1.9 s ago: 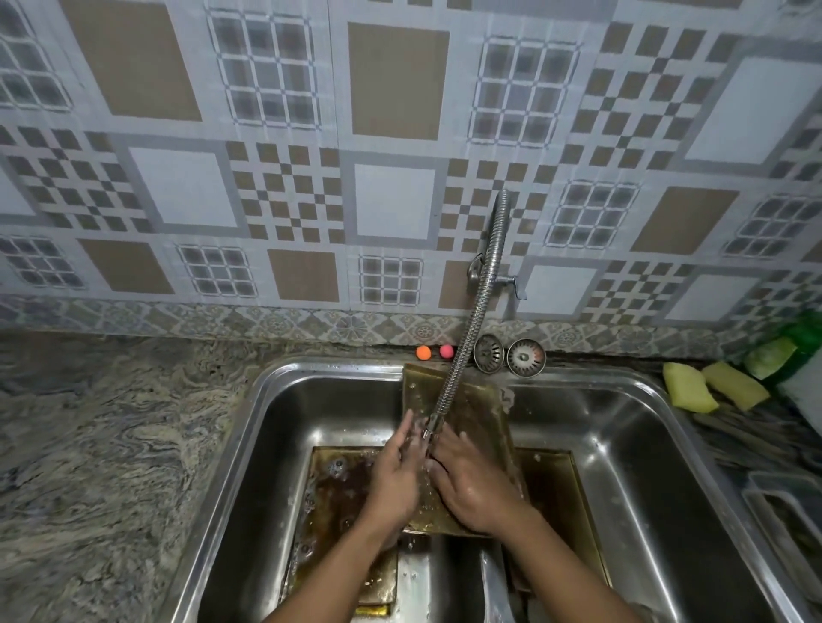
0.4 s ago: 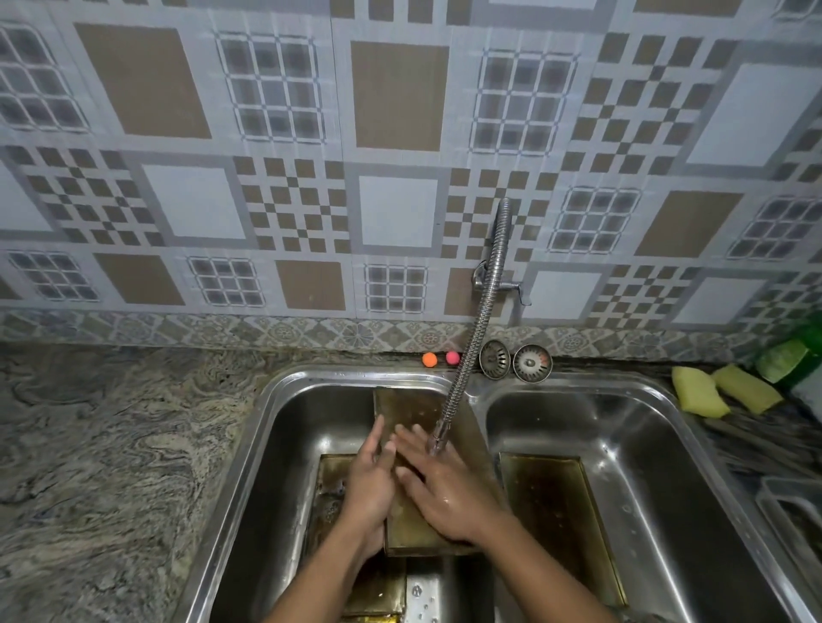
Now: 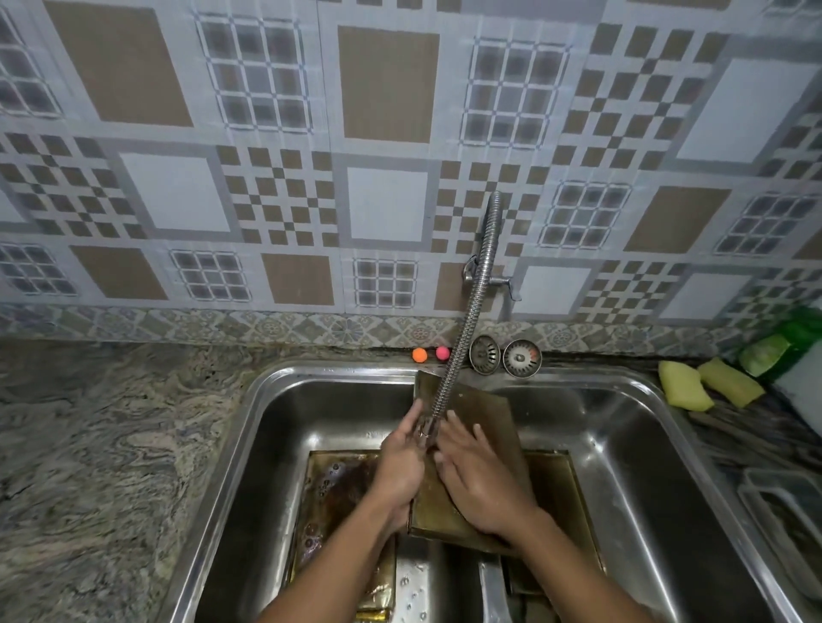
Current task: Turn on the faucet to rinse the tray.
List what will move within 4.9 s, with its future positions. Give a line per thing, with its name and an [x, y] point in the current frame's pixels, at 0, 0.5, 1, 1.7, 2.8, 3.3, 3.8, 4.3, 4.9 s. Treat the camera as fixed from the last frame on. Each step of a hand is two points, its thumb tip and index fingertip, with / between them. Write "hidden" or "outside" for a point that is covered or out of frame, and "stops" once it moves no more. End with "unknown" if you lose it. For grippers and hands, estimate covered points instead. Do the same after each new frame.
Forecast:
stained rectangular metal tray: [467, 462] [456, 451] [450, 463] [397, 498] [409, 471] [483, 475] [606, 457] [561, 483] [554, 509]
left hand: [427, 444]/[428, 404] [411, 429]/[404, 396] [406, 434]/[402, 402] [424, 505]/[426, 470] [374, 446]/[369, 416] [451, 474]/[464, 431] [562, 479]/[567, 418] [531, 495]/[506, 459] [532, 505]/[509, 480]
right hand: [435, 451]/[425, 415] [433, 471]/[436, 426] [462, 447]/[483, 415] [427, 447]/[401, 462] [394, 458]/[413, 422] [512, 471]/[511, 446] [609, 449]/[611, 444] [598, 485]/[584, 466] [593, 504]/[580, 494]

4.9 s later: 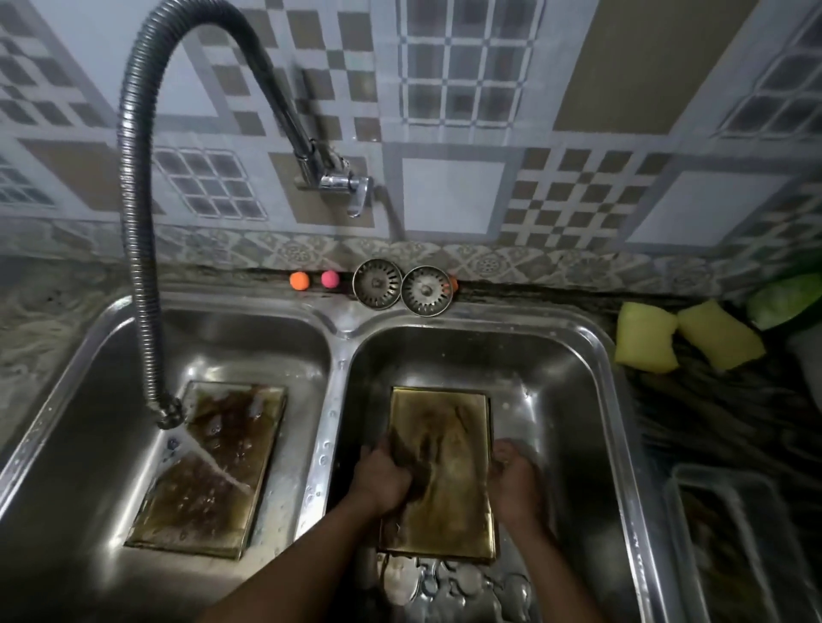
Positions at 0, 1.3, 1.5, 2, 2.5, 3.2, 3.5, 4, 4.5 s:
stained rectangular metal tray: [211, 468] [211, 454] [223, 446] [234, 477] [244, 468] [226, 431] [232, 435] [224, 446] [197, 448]
left hand: [409, 467]/[399, 432] [170, 486]/[162, 479] [177, 466]/[166, 426] [163, 472]/[165, 411] [147, 433]/[166, 398] [142, 401]/[148, 366] [148, 410]/[145, 372] [160, 428]/[145, 384] [139, 421]/[130, 376]
right hand: [492, 468]/[480, 455] [178, 497]/[181, 495] [207, 456]/[206, 463] [191, 459]/[225, 436] [185, 414]/[230, 380] [167, 495]/[204, 408] [193, 414]/[252, 386] [231, 457]/[235, 423] [99, 508]/[123, 454]

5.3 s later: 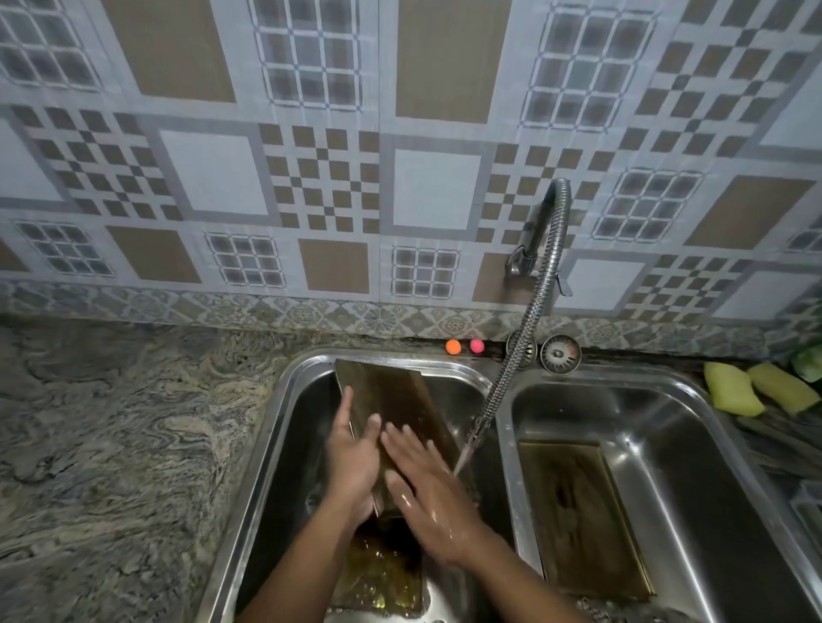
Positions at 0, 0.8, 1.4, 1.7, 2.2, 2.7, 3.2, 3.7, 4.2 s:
stained rectangular metal tray: [401, 439] [399, 461] [439, 496] [452, 505] [441, 510] [495, 501] [680, 435] [606, 465] [580, 506]
left hand: [379, 417]/[355, 383] [376, 455]/[340, 436] [442, 465]/[407, 401] [443, 469]/[418, 409] [406, 482]/[411, 435] [471, 479]/[458, 429] [635, 468]/[674, 411] [594, 476]/[582, 444] [570, 518]/[540, 478]
right hand: [393, 468]/[388, 427] [445, 437]/[440, 461] [438, 413]/[443, 412] [483, 445]/[450, 458] [455, 464]/[459, 440] [522, 463]/[533, 437] [678, 442]/[668, 423] [649, 464]/[630, 442] [621, 502]/[603, 487]

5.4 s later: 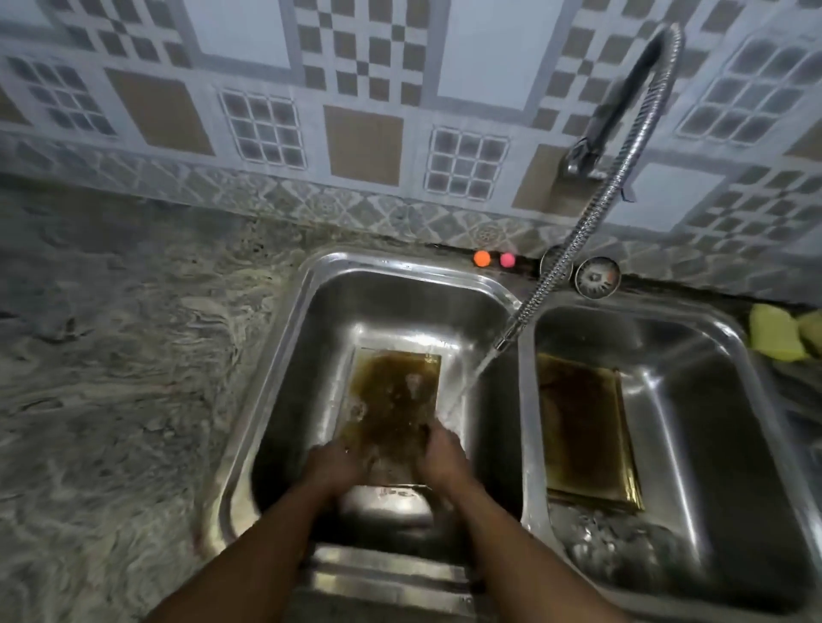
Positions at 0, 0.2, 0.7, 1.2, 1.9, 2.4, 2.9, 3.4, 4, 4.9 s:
stained rectangular metal tray: [389, 416] [415, 404] [446, 416] [425, 417] [422, 353] [406, 365] [407, 389] [434, 396] [430, 412] [439, 379]
left hand: [368, 461]/[352, 463] [388, 442]/[387, 445] [416, 424]/[415, 389] [403, 366]/[393, 339] [403, 337]/[386, 310] [389, 349]/[368, 330] [397, 375]/[372, 349] [441, 343]/[418, 336] [420, 366]/[416, 335] [426, 364]/[411, 337]
right hand: [416, 446]/[412, 425] [438, 416]/[431, 388] [506, 406]/[486, 386] [390, 370]/[387, 346] [423, 380]/[432, 363] [429, 409]/[441, 394] [441, 397]/[451, 370] [444, 378]/[445, 363] [424, 365]/[419, 343] [461, 400]/[457, 380]

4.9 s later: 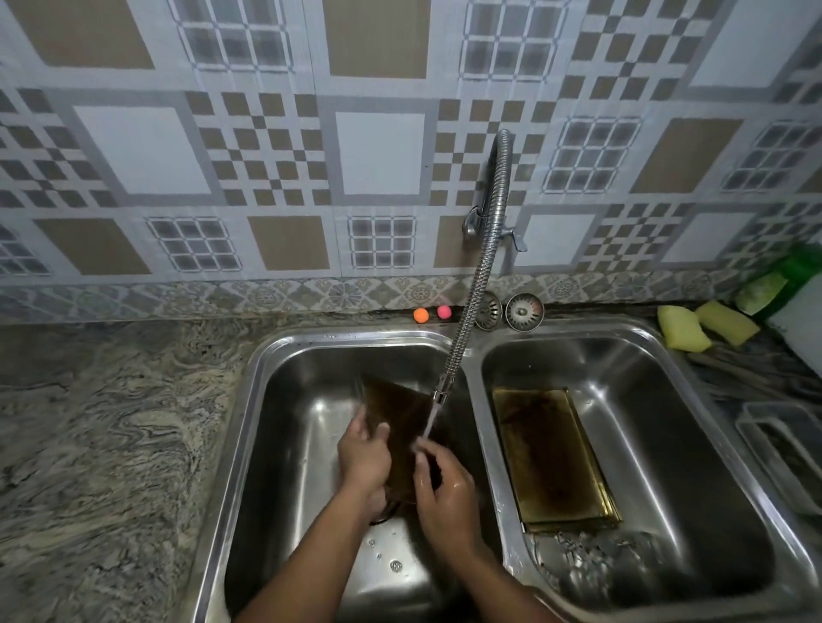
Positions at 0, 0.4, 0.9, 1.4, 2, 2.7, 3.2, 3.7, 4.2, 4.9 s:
stained rectangular metal tray: [401, 439] [383, 435] [404, 440] [415, 456] [408, 464] [411, 454] [507, 420] [638, 344] [559, 429] [558, 454]
left hand: [383, 429]/[366, 404] [360, 434]/[350, 420] [409, 431]/[411, 386] [438, 468]/[389, 393] [386, 464]/[385, 435] [373, 428]/[372, 409] [480, 413]/[481, 367] [612, 395]/[631, 353] [545, 447]/[554, 422] [555, 431]/[526, 404]
right hand: [419, 457]/[413, 438] [403, 429]/[391, 429] [424, 392]/[395, 424] [432, 401]/[430, 381] [440, 408]/[431, 404] [391, 448]/[388, 409] [535, 409]/[542, 387] [654, 362]/[654, 341] [615, 424]/[592, 398] [590, 437]/[578, 419]

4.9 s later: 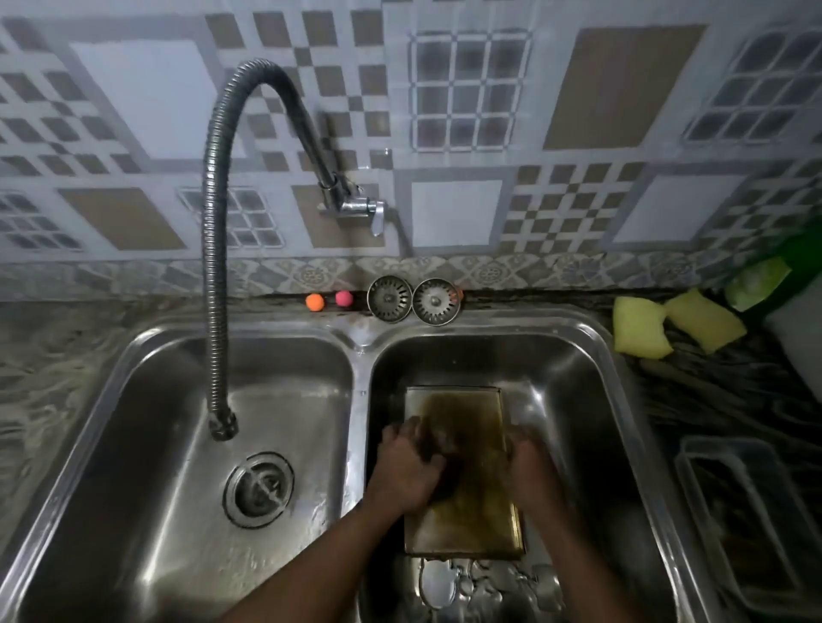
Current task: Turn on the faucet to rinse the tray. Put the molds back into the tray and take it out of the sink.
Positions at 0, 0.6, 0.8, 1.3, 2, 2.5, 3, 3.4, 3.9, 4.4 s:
chrome faucet handle: [379, 216] [384, 219] [384, 204] [375, 180] stops
bunch of small metal molds: [450, 586] [450, 586] [450, 586] [450, 586] [446, 586] [453, 594] [453, 605] [450, 609] [447, 613] [444, 466]
bunch of small metal molds: [516, 591] [516, 591] [516, 591] [516, 591] [490, 587] [497, 597] [496, 597] [494, 594] [496, 605] [518, 486]
left hand: [439, 452]/[418, 413] [215, 412]/[176, 358] [225, 409]/[202, 362] [266, 404]/[210, 357] [435, 619]/[435, 595] outside/[434, 587] outside/[449, 606] outside/[444, 606] outside/[443, 616] [462, 518]/[456, 502]
right hand: [497, 455]/[488, 432] [370, 245]/[364, 227] [364, 209]/[368, 204] [397, 234]/[416, 233] outside/[514, 561] outside/[523, 558] outside/[525, 556] [481, 612]/[514, 567] [512, 590]/[512, 584] [526, 491]/[530, 501]

